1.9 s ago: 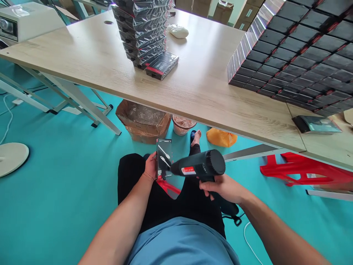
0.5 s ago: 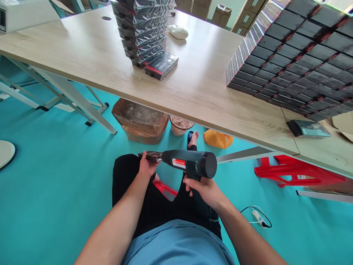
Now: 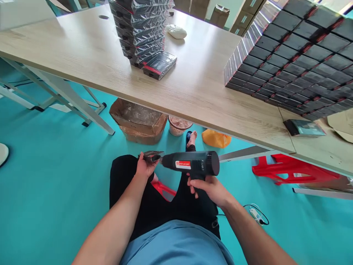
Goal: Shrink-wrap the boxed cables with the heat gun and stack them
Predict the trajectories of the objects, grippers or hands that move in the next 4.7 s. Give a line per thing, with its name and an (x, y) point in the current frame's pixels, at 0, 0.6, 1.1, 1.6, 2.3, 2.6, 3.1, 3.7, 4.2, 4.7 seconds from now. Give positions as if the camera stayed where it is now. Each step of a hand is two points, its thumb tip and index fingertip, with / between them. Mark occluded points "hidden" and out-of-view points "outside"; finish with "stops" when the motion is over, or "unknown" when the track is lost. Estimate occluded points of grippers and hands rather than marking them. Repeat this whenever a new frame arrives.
black heat gun: (196, 163) (202, 161) (209, 164) (203, 173) (209, 155) (206, 153) (199, 183) (197, 185) (198, 184) (211, 173)
black and red cable box: (153, 156) (153, 156) (149, 155) (153, 155) (161, 163) (161, 164) (157, 160) (154, 159) (156, 158) (153, 159)
left hand: (142, 152)/(150, 149) (141, 152)/(151, 149) (149, 158)/(151, 152) (152, 158)/(151, 157) (157, 165)/(156, 161) (158, 163)/(158, 161) (153, 160)/(154, 158) (151, 158)/(152, 158) (150, 157)/(152, 158) (148, 150)/(160, 151)
right hand: (187, 180)/(186, 179) (196, 175)/(193, 172) (204, 178)/(200, 176) (199, 190)/(196, 187) (204, 170)/(199, 166) (202, 169)/(197, 166) (196, 203)/(193, 199) (193, 203)/(193, 204) (191, 205)/(192, 207) (211, 188)/(203, 185)

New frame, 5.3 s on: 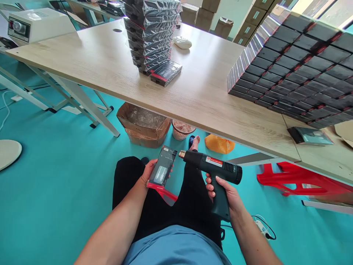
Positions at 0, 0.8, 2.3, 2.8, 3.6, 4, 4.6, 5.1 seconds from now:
black heat gun: (217, 168) (231, 177) (208, 171) (202, 168) (219, 165) (222, 176) (224, 176) (224, 178)
left hand: (160, 160)/(172, 162) (161, 164)/(169, 158) (158, 154)/(170, 160) (159, 155)/(171, 161) (155, 154)/(168, 156) (161, 155)/(167, 158) (167, 162)/(166, 151) (164, 162)/(165, 159)
right hand: (215, 177)/(210, 174) (227, 188)/(223, 186) (202, 185)/(198, 181) (194, 182)/(192, 179) (209, 174)/(209, 174) (216, 184)/(214, 184) (218, 186)/(215, 185) (219, 187)/(216, 186)

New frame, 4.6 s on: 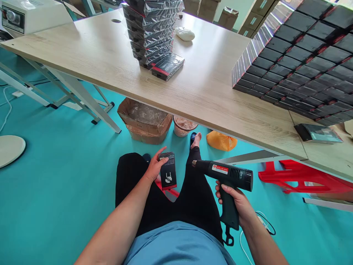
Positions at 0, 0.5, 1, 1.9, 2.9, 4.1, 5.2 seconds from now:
black heat gun: (227, 174) (227, 175) (227, 176) (228, 176) (229, 175) (207, 156) (202, 154)
black and red cable box: (168, 170) (166, 171) (171, 174) (170, 178) (169, 162) (167, 158) (168, 159)
left hand: (169, 159)/(167, 148) (165, 158)/(166, 156) (166, 153)/(166, 152) (166, 152)/(169, 157) (169, 163)/(169, 153) (165, 164)/(162, 146) (164, 163)/(163, 145)
right hand: (220, 184)/(217, 182) (221, 185)/(218, 183) (222, 186)/(218, 183) (222, 186)/(219, 183) (223, 185)/(221, 183) (203, 170)/(201, 169) (195, 169)/(195, 167)

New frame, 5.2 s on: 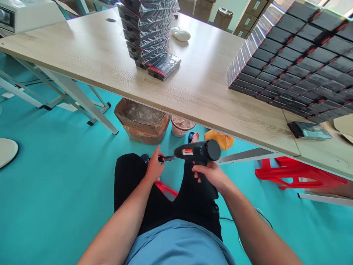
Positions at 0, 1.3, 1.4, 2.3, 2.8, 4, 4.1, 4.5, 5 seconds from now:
black heat gun: (200, 152) (201, 170) (205, 174) (209, 171) (208, 160) (206, 171) (196, 171) (202, 164) (212, 172)
black and red cable box: (166, 158) (158, 162) (158, 162) (153, 162) (155, 176) (155, 159) (153, 159) (154, 158) (156, 161)
left hand: (162, 163)/(161, 145) (149, 156)/(150, 152) (148, 155)/(148, 152) (145, 153)/(146, 152) (152, 149)/(168, 156) (145, 151)/(152, 151) (146, 151)/(153, 151) (147, 153)/(153, 149) (149, 158)/(152, 154)
right hand: (193, 168)/(193, 166) (198, 189)/(198, 186) (202, 192)/(201, 190) (207, 189)/(203, 185) (205, 172)/(202, 171) (201, 189)/(196, 184) (195, 190)/(190, 184) (201, 183)/(196, 179) (208, 190)/(202, 186)

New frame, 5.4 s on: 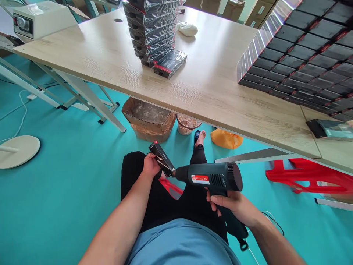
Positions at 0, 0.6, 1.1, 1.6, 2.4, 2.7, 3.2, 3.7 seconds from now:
black heat gun: (213, 177) (217, 170) (204, 160) (213, 152) (200, 164) (211, 163) (214, 169) (212, 170)
black and red cable box: (162, 159) (166, 156) (167, 157) (169, 160) (160, 159) (160, 164) (163, 162) (159, 156)
left hand: (157, 155)/(158, 153) (165, 155)/(163, 150) (170, 159)/(167, 153) (166, 158)/(167, 153) (158, 151)/(165, 149) (154, 145)/(171, 148) (157, 148)/(169, 147) (149, 151)/(159, 148)
right hand: (212, 195)/(209, 194) (212, 185)/(209, 182) (197, 175)/(196, 173) (208, 166)/(205, 165) (202, 190)/(199, 186) (206, 181)/(204, 178) (213, 187)/(208, 185) (210, 189)/(203, 187)

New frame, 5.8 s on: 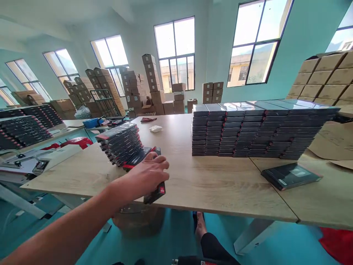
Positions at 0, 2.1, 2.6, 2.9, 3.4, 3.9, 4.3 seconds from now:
black heat gun: (200, 261) hidden hidden hidden outside outside outside
black and red cable box: (155, 185) (187, 154) stops
black and red cable box: (137, 159) outside outside outside outside outside outside
left hand: (150, 163)/(147, 166) outside/(81, 258) outside outside outside outside outside

